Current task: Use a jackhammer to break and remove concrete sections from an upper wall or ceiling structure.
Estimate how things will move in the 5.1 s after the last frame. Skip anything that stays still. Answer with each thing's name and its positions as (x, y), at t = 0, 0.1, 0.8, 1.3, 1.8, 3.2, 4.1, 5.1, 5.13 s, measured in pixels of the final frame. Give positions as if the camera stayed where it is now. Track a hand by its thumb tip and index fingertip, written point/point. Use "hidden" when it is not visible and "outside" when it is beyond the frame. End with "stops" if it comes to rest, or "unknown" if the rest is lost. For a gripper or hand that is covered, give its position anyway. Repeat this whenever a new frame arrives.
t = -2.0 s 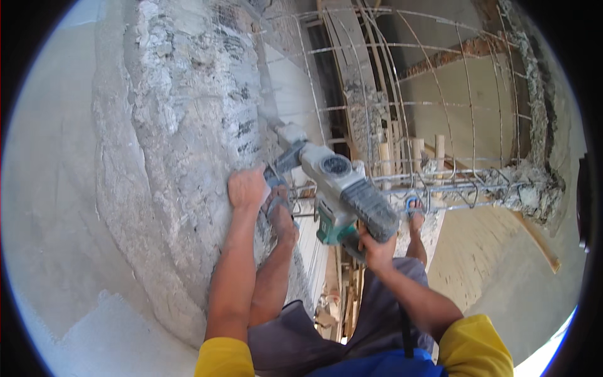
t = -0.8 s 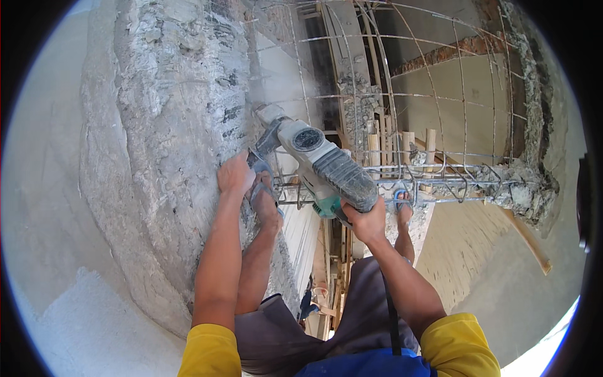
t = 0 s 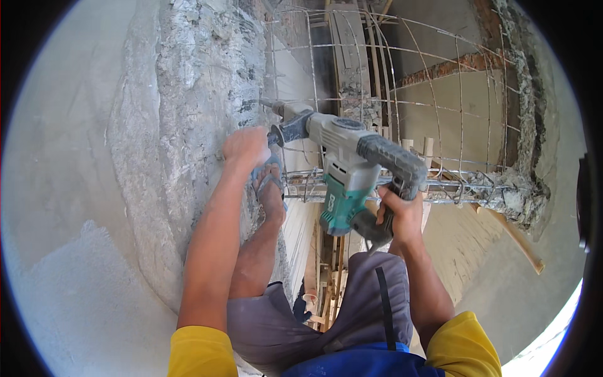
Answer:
grey and teal electric jackhammer: (349, 156) (346, 182) (364, 173) (365, 165) (361, 156) (367, 197) (325, 185) (332, 198) (332, 193)
left hand: (260, 144)/(262, 139) (259, 158)/(262, 153) (277, 180)/(277, 175) (282, 170)/(280, 157) (279, 173)/(279, 162) (282, 194)/(281, 185) (247, 185)/(249, 180) (254, 186)/(254, 183) (255, 186)/(255, 183)
right hand: (382, 188)/(381, 193) (377, 225)/(376, 222) (399, 214)/(399, 212) (404, 182)/(406, 183) (395, 183)/(401, 183) (397, 228)/(398, 229) (351, 229)/(353, 223) stops

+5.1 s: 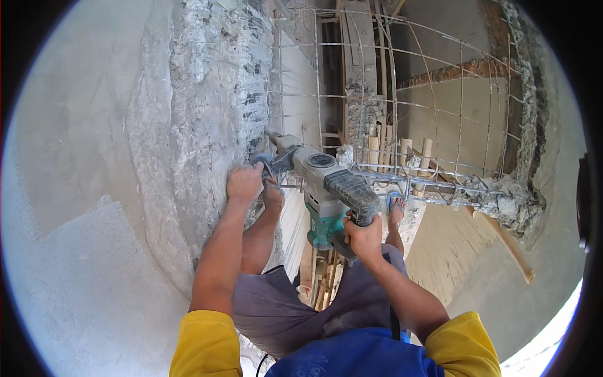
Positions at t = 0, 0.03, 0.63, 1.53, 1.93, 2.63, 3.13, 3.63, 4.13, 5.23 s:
grey and teal electric jackhammer: (325, 184) (325, 179) (366, 191) (356, 190) (352, 184) (338, 209) (337, 204) (340, 195) (326, 202) (328, 180)
left hand: (252, 169)/(252, 166) (253, 169)/(253, 167) (284, 170)/(285, 169) (281, 190)/(281, 188) (275, 185)/(276, 183) (262, 190)/(266, 188) (260, 193)/(265, 189) (262, 192)/(266, 187) (254, 185)/(257, 183) (255, 172)/(257, 170)
right hand: (341, 212)/(347, 212) (341, 211)/(346, 211) (398, 222)/(398, 219) (390, 220)/(391, 221) (387, 216)/(389, 216) (365, 252)/(367, 250) (363, 234)/(366, 233) (365, 233)/(368, 232) (348, 241)/(351, 235) (346, 206)/(350, 206)

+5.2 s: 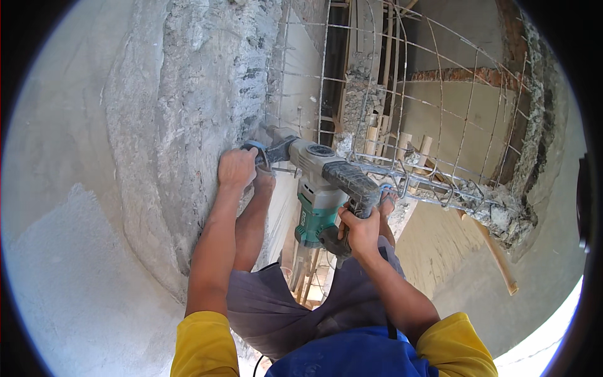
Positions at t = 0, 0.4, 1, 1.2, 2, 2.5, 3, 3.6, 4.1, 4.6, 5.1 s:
grey and teal electric jackhammer: (323, 175) (351, 197) (341, 193) (345, 194) (339, 182) (339, 177) (431, 256) (475, 261) (455, 235) (449, 209) (446, 199)
left hand: (247, 159)/(249, 157) (265, 175)/(268, 169) (258, 175)/(263, 168) (263, 174)/(263, 170) (257, 167)/(258, 161) (257, 168)/(259, 160) (329, 247)/(330, 236) (225, 355)/(199, 365) outside outside outside
right hand: (341, 205)/(345, 206) (375, 240)/(373, 239) (367, 235)/(366, 233) (369, 237)/(369, 236) (363, 223)/(364, 222) (365, 218)/(365, 216) (447, 329)/(451, 306) (468, 292)/(469, 277) (446, 259)/(447, 251) (447, 235)/(450, 227) (443, 221)/(445, 218)

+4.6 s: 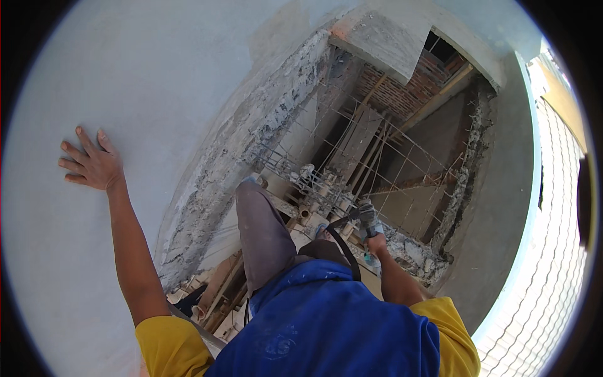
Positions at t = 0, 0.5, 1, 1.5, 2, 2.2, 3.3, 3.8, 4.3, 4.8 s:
grey and teal electric jackhammer: (368, 221) (368, 220) (362, 222) (355, 221) (350, 218) (351, 221) stops
left hand: (103, 129)/(77, 125) (109, 127)/(90, 120) unknown
right hand: (365, 241)/(369, 239) (364, 238)/(366, 237) (358, 242)/(367, 238) (347, 240)/(354, 236) (339, 242)/(349, 239) stops

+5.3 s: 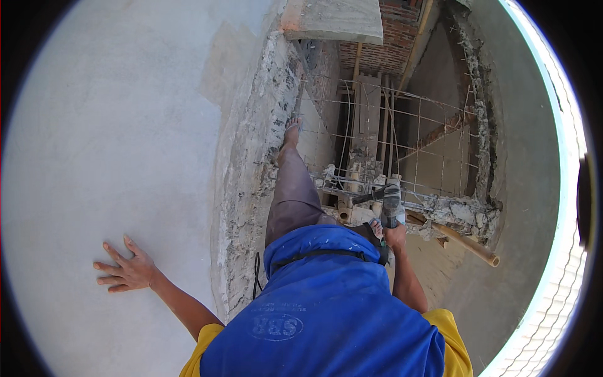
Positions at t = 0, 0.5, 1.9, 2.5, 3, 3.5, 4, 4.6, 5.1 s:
grey and teal electric jackhammer: (392, 203) (394, 176) (331, 148) (339, 136) (341, 132) (338, 135) (338, 134) (333, 141) (331, 139)
right hand: (384, 229)/(388, 224) (399, 193)/(401, 185) (343, 170)/(346, 168) (353, 155)/(354, 153) (357, 152)/(358, 150) (352, 157)/(354, 155) (352, 153)/(352, 151) (346, 161)/(347, 158) (343, 162)/(345, 159)

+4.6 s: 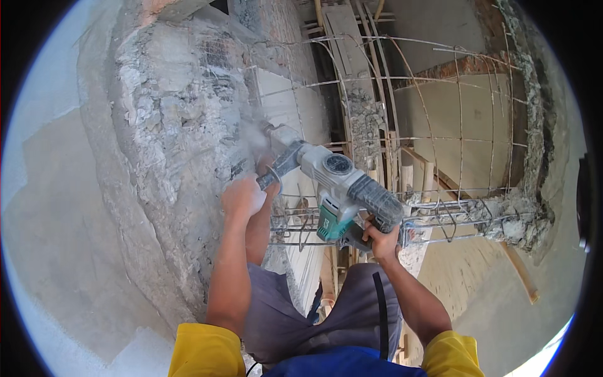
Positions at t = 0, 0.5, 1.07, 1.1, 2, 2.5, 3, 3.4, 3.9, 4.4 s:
grey and teal electric jackhammer: (337, 185) (334, 182) (329, 189) (325, 180) (315, 181) (315, 178) (312, 179) (306, 182) (313, 181) (314, 196)
left hand: (258, 189)/(256, 182) (248, 179)/(249, 171) (245, 180)/(248, 169) (244, 177)/(248, 166) (239, 172)/(244, 168) (239, 168)/(244, 165) (236, 165)/(243, 158) (231, 165)/(236, 160) (241, 170)/(244, 165) (241, 173)/(243, 173)
right hand: (369, 221)/(370, 214) (365, 222)/(365, 214) (356, 230)/(358, 223) (355, 229)/(356, 222) (337, 229)/(339, 226) (338, 222)/(342, 216) (331, 220)/(336, 215) (323, 225)/(327, 221) (340, 221)/(343, 212) (338, 245)/(339, 240)

